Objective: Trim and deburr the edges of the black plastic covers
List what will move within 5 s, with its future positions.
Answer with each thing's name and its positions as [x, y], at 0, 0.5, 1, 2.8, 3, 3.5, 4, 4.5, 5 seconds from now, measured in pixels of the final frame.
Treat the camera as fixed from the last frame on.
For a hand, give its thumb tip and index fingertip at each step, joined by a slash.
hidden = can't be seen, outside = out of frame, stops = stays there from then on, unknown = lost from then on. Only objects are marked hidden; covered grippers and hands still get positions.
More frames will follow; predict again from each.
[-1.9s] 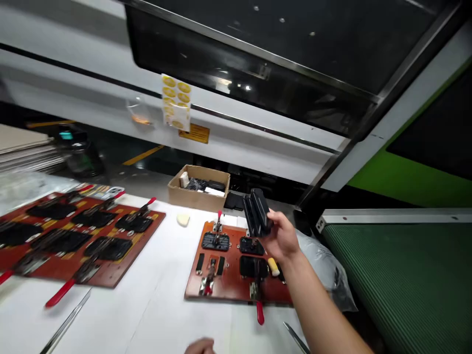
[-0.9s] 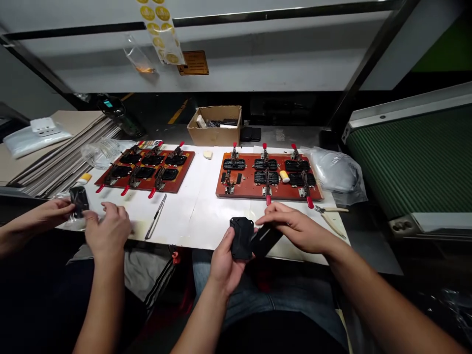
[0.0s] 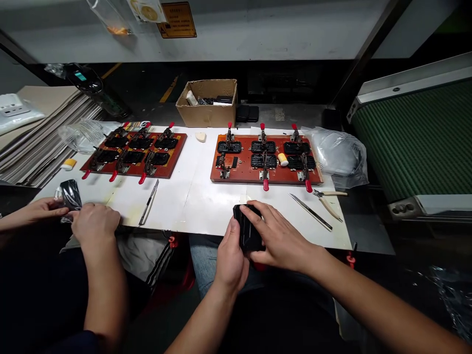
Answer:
black plastic cover: [247, 226] [255, 236] [242, 226] [221, 201] stops
black plastic cover: [252, 230] [266, 235] [252, 224] [244, 236] [248, 244] [244, 233] [248, 234] [260, 245] [253, 238]
black plastic cover: [249, 228] [260, 236] [247, 225] [237, 238] [241, 246] [239, 235] [243, 235] [255, 246] [249, 241]
slim metal utility knife: [311, 211] [311, 211] [311, 211] [295, 212] [278, 232] [259, 244] [255, 250] [267, 218] [270, 261]
left hand: [236, 217]/[243, 210] [253, 250]/[257, 219] [240, 248]/[234, 217] [247, 242]/[242, 229] [254, 257]/[248, 230] [250, 246]/[245, 219] [253, 250]/[248, 221] [265, 260]/[259, 228] [245, 233]/[240, 218]
right hand: [250, 253]/[239, 207] [267, 245]/[253, 212] [243, 244]/[238, 209] [303, 210]/[298, 205] [276, 236]/[276, 234] [269, 245]/[255, 238] [269, 248]/[254, 240] [275, 221]/[265, 216] [263, 258]/[261, 244]

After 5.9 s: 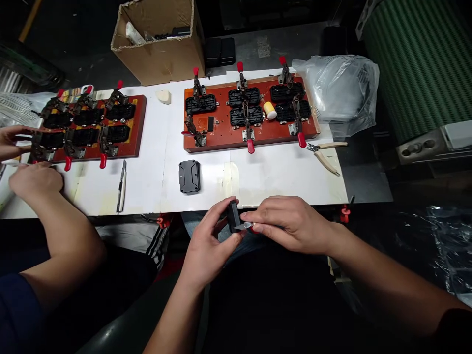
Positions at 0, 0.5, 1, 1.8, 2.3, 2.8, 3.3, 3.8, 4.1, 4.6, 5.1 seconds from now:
black plastic cover: [235, 216] [249, 229] [255, 218] [280, 191] [296, 174] stops
black plastic cover: [232, 218] [245, 230] [250, 220] [204, 193] [234, 210] [237, 210] [249, 225] [246, 224] [235, 220] [249, 216] [235, 210]
slim metal utility knife: [251, 225] [260, 190] [279, 217] [263, 220] [252, 222] [252, 221] [272, 185] [273, 201] [271, 208] [269, 212] [261, 198]
left hand: [244, 230]/[236, 200] [250, 241]/[251, 208] [264, 236]/[243, 198] [213, 206]/[196, 178] [238, 225]/[235, 196] [241, 225]/[240, 196] [250, 238]/[252, 208] [241, 238]/[251, 207] [240, 228]/[222, 195] [247, 231]/[247, 200] [240, 223]/[237, 196]
right hand: [258, 228]/[242, 220] [264, 197]/[251, 188] [263, 216]/[261, 202] unknown

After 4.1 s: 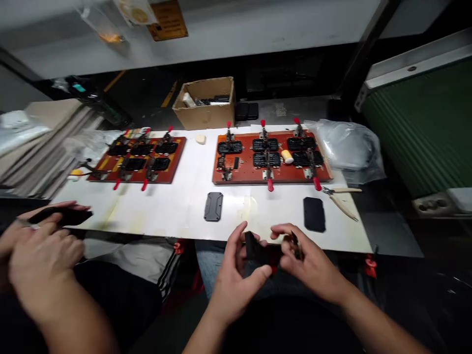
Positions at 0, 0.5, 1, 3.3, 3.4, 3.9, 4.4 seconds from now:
black plastic cover: [214, 206] [214, 206] [214, 206] [236, 244] [235, 246] [248, 246] [250, 248]
black plastic cover: [260, 253] [273, 250] [256, 244] [290, 209] stops
slim metal utility knife: [296, 246] [292, 250] [285, 235] [273, 243] [262, 252] [262, 260] [263, 259]
left hand: [265, 262]/[249, 227] [268, 267]/[270, 234] [263, 257]/[261, 229] [246, 261]/[242, 229] [246, 259]/[244, 230] [250, 263]/[253, 231] [250, 265]/[255, 232]
right hand: [276, 261]/[272, 230] [276, 247]/[285, 259] [285, 245]/[275, 238] [279, 258]/[264, 245] [277, 259]/[258, 245] [271, 265]/[256, 253] [271, 264]/[257, 252]

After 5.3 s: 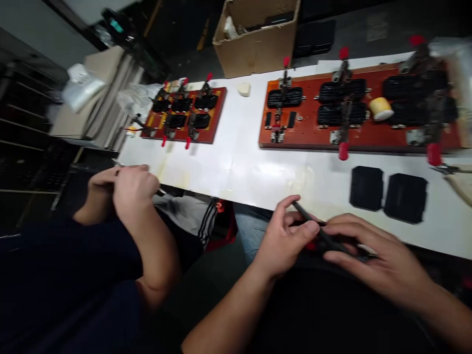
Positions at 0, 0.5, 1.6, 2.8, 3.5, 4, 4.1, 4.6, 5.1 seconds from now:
black plastic cover: [316, 227] [318, 238] [304, 230] [278, 181] [265, 186] stops
black plastic cover: [405, 198] [405, 198] [405, 198] [334, 183] [318, 188] stops
black plastic cover: [367, 188] [367, 188] [367, 188] [303, 181] hidden hidden hidden hidden hidden
slim metal utility knife: [361, 257] [365, 227] [349, 252] [345, 185] [411, 185] stops
small yellow-handled deburring tool: [381, 108] [381, 108] [381, 108] [381, 108] [370, 103] [367, 172] [342, 193] [335, 196] [332, 192]
left hand: [314, 224]/[297, 198] [320, 250]/[327, 218] [314, 249]/[325, 213] [287, 184]/[269, 164] [325, 212]/[323, 171] [322, 210]/[318, 176] [319, 204]/[315, 172] [321, 203]/[322, 171] [323, 209]/[326, 170]
right hand: [329, 252]/[324, 231] [334, 228]/[325, 226] [357, 256]/[334, 238] [334, 190]/[345, 169] [385, 106]/[379, 100] [361, 192]/[351, 173] [350, 198]/[341, 179] [339, 197]/[327, 192] [328, 185]/[331, 182]

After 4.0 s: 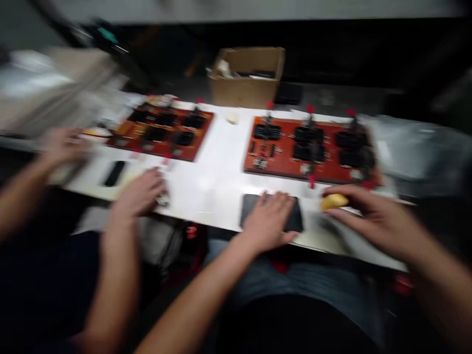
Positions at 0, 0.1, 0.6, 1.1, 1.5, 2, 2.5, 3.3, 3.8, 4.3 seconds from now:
black plastic cover: [294, 214] [294, 214] [294, 214] [294, 214] [294, 214] [294, 214] [294, 214] [331, 221] [331, 219] [332, 216]
black plastic cover: hidden hidden hidden hidden hidden hidden hidden [278, 211] [275, 218] [273, 221]
small yellow-handled deburring tool: [334, 202] [316, 218] [310, 221] [308, 218] [311, 204] [307, 204] [318, 233] [367, 219] [336, 225] [304, 231]
left hand: [301, 234]/[297, 202] [298, 228]/[294, 198] [300, 227]/[300, 198] [301, 233]/[303, 197] [302, 234]/[301, 198] [301, 232]/[299, 203] [303, 233]/[301, 205] [335, 247]/[335, 207] [278, 236]/[280, 200] [283, 238]/[280, 201]
right hand: [332, 218]/[323, 202] [324, 223]/[316, 206] [315, 222]/[305, 217] [305, 211]/[307, 208] [306, 206]/[314, 207] [304, 212]/[310, 211] [312, 224]/[313, 218] [365, 220]/[363, 209] unknown

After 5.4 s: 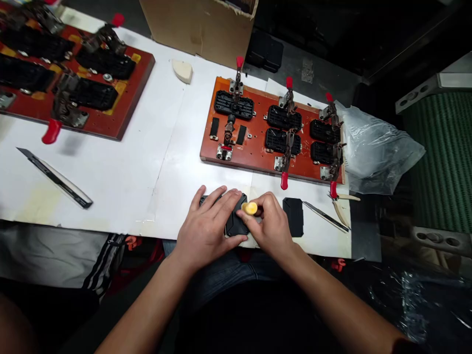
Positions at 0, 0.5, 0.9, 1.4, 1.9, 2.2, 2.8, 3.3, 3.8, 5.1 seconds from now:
black plastic cover: [204, 204] [204, 204] [204, 204] [204, 204] [204, 204] [222, 207] [226, 205] [222, 212] [225, 211] [230, 211]
black plastic cover: [236, 216] [236, 215] [236, 215] [236, 212] [267, 212] [278, 203] stops
small yellow-handled deburring tool: [251, 207] [247, 198] [254, 229] [249, 197] [304, 271] [326, 257] [242, 218] [226, 200] [233, 189] [246, 219]
left hand: [242, 231]/[241, 193] [240, 230]/[238, 191] [243, 232]/[238, 192] [242, 231]/[238, 191] [271, 235]/[278, 196] [240, 238]/[242, 191] [232, 230]/[221, 191] [228, 227]/[222, 190] [232, 227]/[226, 189] [234, 229]/[228, 193]
right hand: [239, 205]/[249, 204] [237, 201]/[249, 201] [243, 225]/[248, 222] [246, 207]/[251, 203] [298, 277]/[300, 263] [319, 263]/[318, 242] [237, 218]/[235, 217] [224, 205]/[235, 202] [225, 199]/[239, 197] [239, 215]/[237, 211]

